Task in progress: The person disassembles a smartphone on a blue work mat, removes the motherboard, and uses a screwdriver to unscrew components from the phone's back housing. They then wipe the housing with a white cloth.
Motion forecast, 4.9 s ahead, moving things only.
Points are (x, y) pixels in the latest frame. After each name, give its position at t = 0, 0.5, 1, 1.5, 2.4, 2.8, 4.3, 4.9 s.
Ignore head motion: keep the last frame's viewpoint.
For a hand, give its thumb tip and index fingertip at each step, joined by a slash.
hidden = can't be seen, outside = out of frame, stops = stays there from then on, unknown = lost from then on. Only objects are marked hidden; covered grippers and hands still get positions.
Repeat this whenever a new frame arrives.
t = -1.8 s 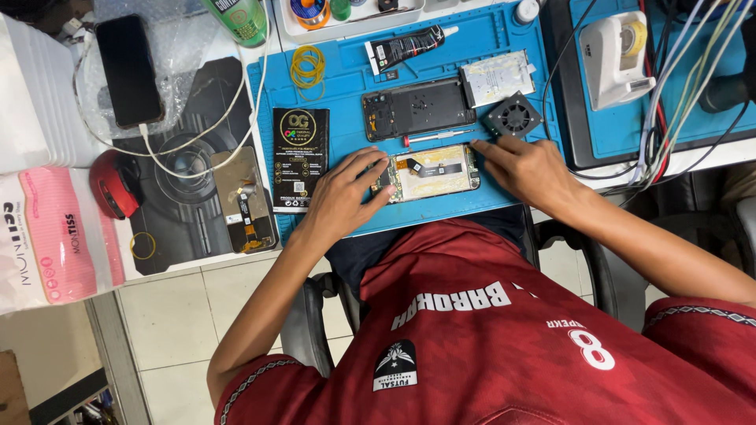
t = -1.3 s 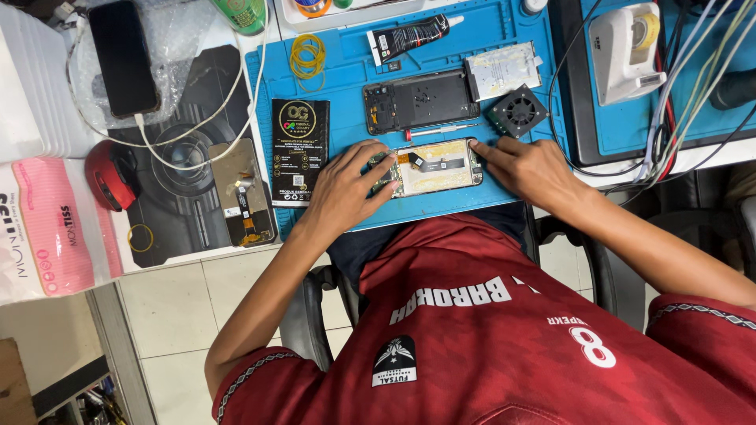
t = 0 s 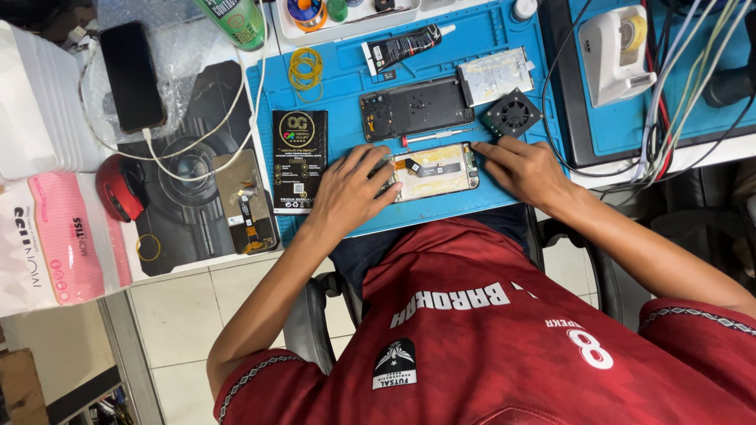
left hand: (397, 186)/(387, 169) (398, 180)/(388, 169) (442, 155)/(445, 146) (466, 147)/(465, 143) (457, 148)/(468, 141) (394, 173)/(393, 137) (389, 203)/(380, 156) (388, 205)/(382, 160)
right hand: (486, 163)/(476, 146) (486, 165)/(472, 146) (490, 167)/(483, 148) (486, 165)/(484, 151) (481, 175)/(473, 162) (470, 184)/(452, 165) (435, 180)/(416, 165) (425, 177)/(406, 159)

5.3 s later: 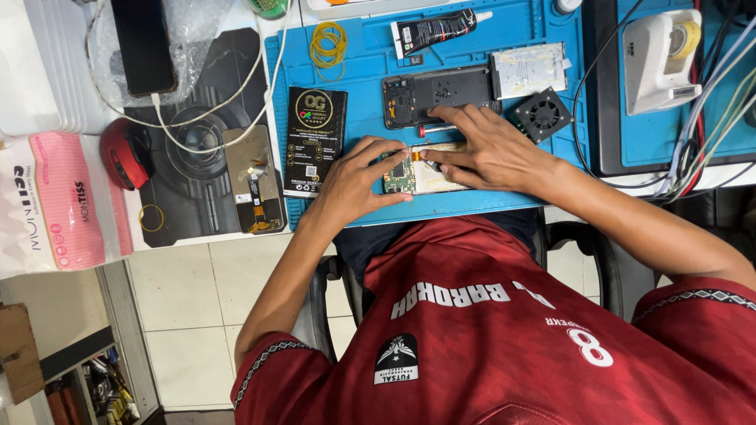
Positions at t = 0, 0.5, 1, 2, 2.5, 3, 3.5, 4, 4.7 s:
right hand: (446, 173)/(425, 154) (441, 174)/(423, 156) (441, 174)/(423, 157) (432, 177)/(419, 155) (431, 175)/(424, 153) (429, 175)/(424, 154) (426, 180)/(422, 156) stops

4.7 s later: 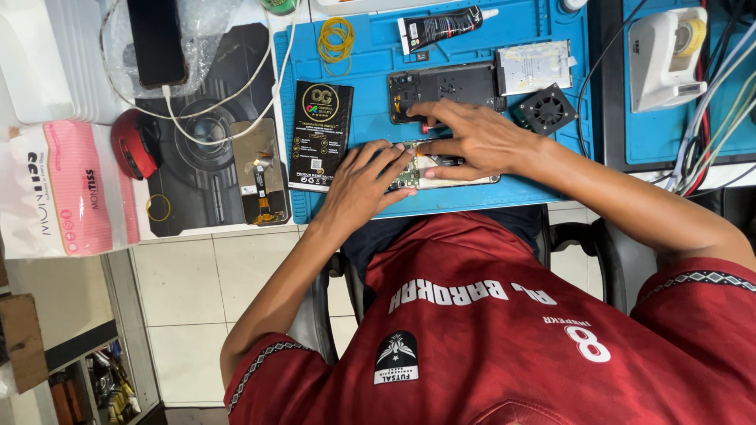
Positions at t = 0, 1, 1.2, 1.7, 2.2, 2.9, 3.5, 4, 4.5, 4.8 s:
small silver screwdriver with red cap: (444, 125) (444, 125) (444, 125) (444, 125) (454, 124) (492, 51) (492, 47) (458, 90) (466, 93) (481, 92)
left hand: (413, 194)/(409, 152) (411, 198)/(417, 154) (409, 194)/(414, 152) (407, 189)/(429, 152) (418, 190)/(408, 156) (417, 191)/(411, 158) (416, 191)/(409, 158) (418, 157)/(413, 129) (422, 138)/(416, 128) (420, 140)/(411, 134)
right hand: (428, 180)/(423, 153) (451, 207)/(439, 162) (467, 206)/(459, 164) (495, 114)/(493, 96) (456, 124)/(456, 113) (497, 42)/(528, 4) (491, 48)/(522, 6) (460, 96)/(491, 46) (467, 96)/(507, 50) (478, 96)/(527, 56)

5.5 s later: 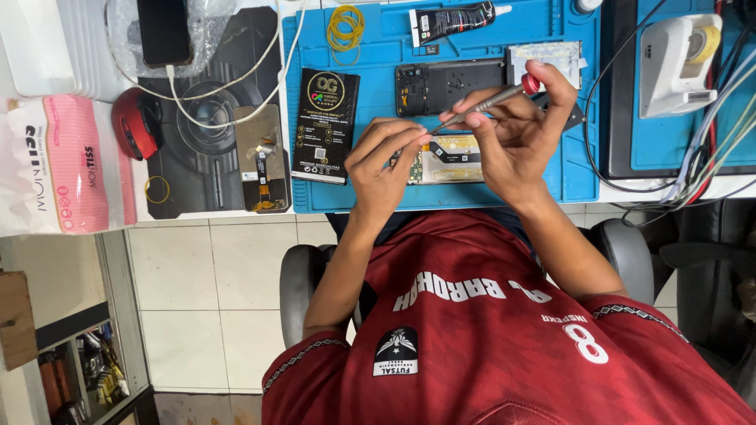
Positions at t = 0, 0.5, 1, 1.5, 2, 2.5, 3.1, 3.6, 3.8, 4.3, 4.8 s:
small silver screwdriver with red cap: (484, 104) (494, 107) (491, 107) (501, 105) (466, 122) (450, 99) (432, 122) (428, 126) (428, 126) (422, 132) (422, 144)
left hand: (428, 136)/(420, 129) (430, 140)/(426, 133) (431, 141)/(423, 133) (433, 138)/(430, 129) (428, 138)/(422, 132) (411, 136)/(399, 111) (414, 162)/(411, 146) stops
right hand: (471, 114)/(530, 73) (476, 115)/(549, 74) (468, 120)/(551, 75) (481, 115)/(570, 66) (454, 132)/(493, 95) (435, 116)/(474, 58) (430, 135)/(436, 85) (426, 141)/(427, 93) (426, 141)/(425, 95) (425, 144)/(417, 110) (417, 143)/(414, 127)

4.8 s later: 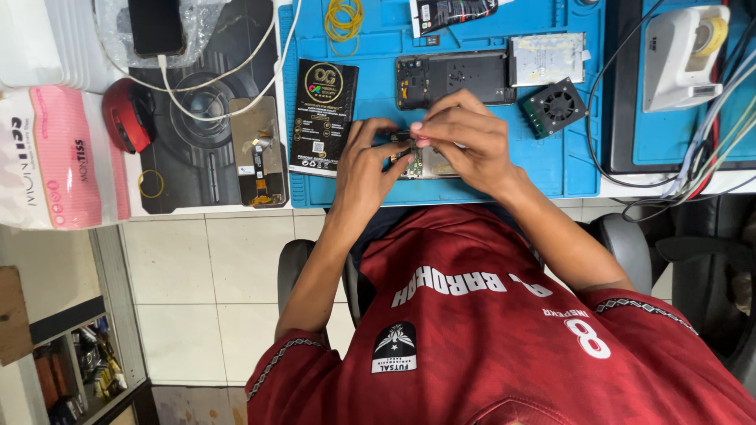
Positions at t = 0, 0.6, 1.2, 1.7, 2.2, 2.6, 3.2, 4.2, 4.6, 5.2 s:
small silver screwdriver with red cap: (421, 139) (422, 124) (425, 123) (429, 127) (428, 127) (427, 144) (418, 148) (419, 147) (492, 80) (494, 74)
left hand: (412, 158)/(411, 141) (412, 159)/(410, 141) (413, 159)/(411, 141) (412, 158)/(410, 140) (412, 158)/(410, 140) (412, 159)/(409, 142) (412, 159)/(410, 141) (409, 159)/(407, 143) (403, 156)/(408, 141) (390, 146)/(393, 132)
right hand: (416, 139)/(413, 122) (422, 132)/(415, 105) (427, 122)/(419, 95) (432, 128)/(426, 103) (431, 130)/(424, 105) (424, 150)/(421, 129) (415, 152)/(414, 133) (421, 150)/(414, 128) (497, 68)/(509, 34) (507, 58)/(514, 39)

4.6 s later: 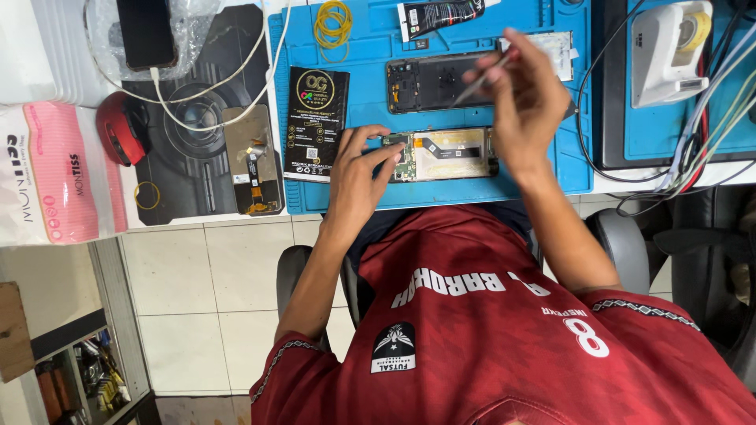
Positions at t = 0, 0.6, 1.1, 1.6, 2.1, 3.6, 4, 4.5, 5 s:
small silver screwdriver with red cap: (482, 80) (483, 74) (467, 86) (452, 86) (461, 86) (455, 109) (452, 110) (407, 107) (390, 114)
left hand: (396, 158)/(401, 143) (384, 148)/(386, 134) (412, 149)/(405, 124) (402, 135)/(399, 124) (395, 129)/(391, 123) (406, 132)/(402, 122) (404, 133)/(402, 124) (395, 130)/(393, 122) (378, 145)/(380, 130)
right hand: (486, 68)/(496, 34) (495, 59)/(502, 40) (485, 67)/(505, 34) (466, 73)/(487, 41) (481, 71)/(507, 41) (470, 104)/(489, 79) (465, 105)/(483, 82) (411, 113)/(409, 78) (393, 120)/(382, 85)

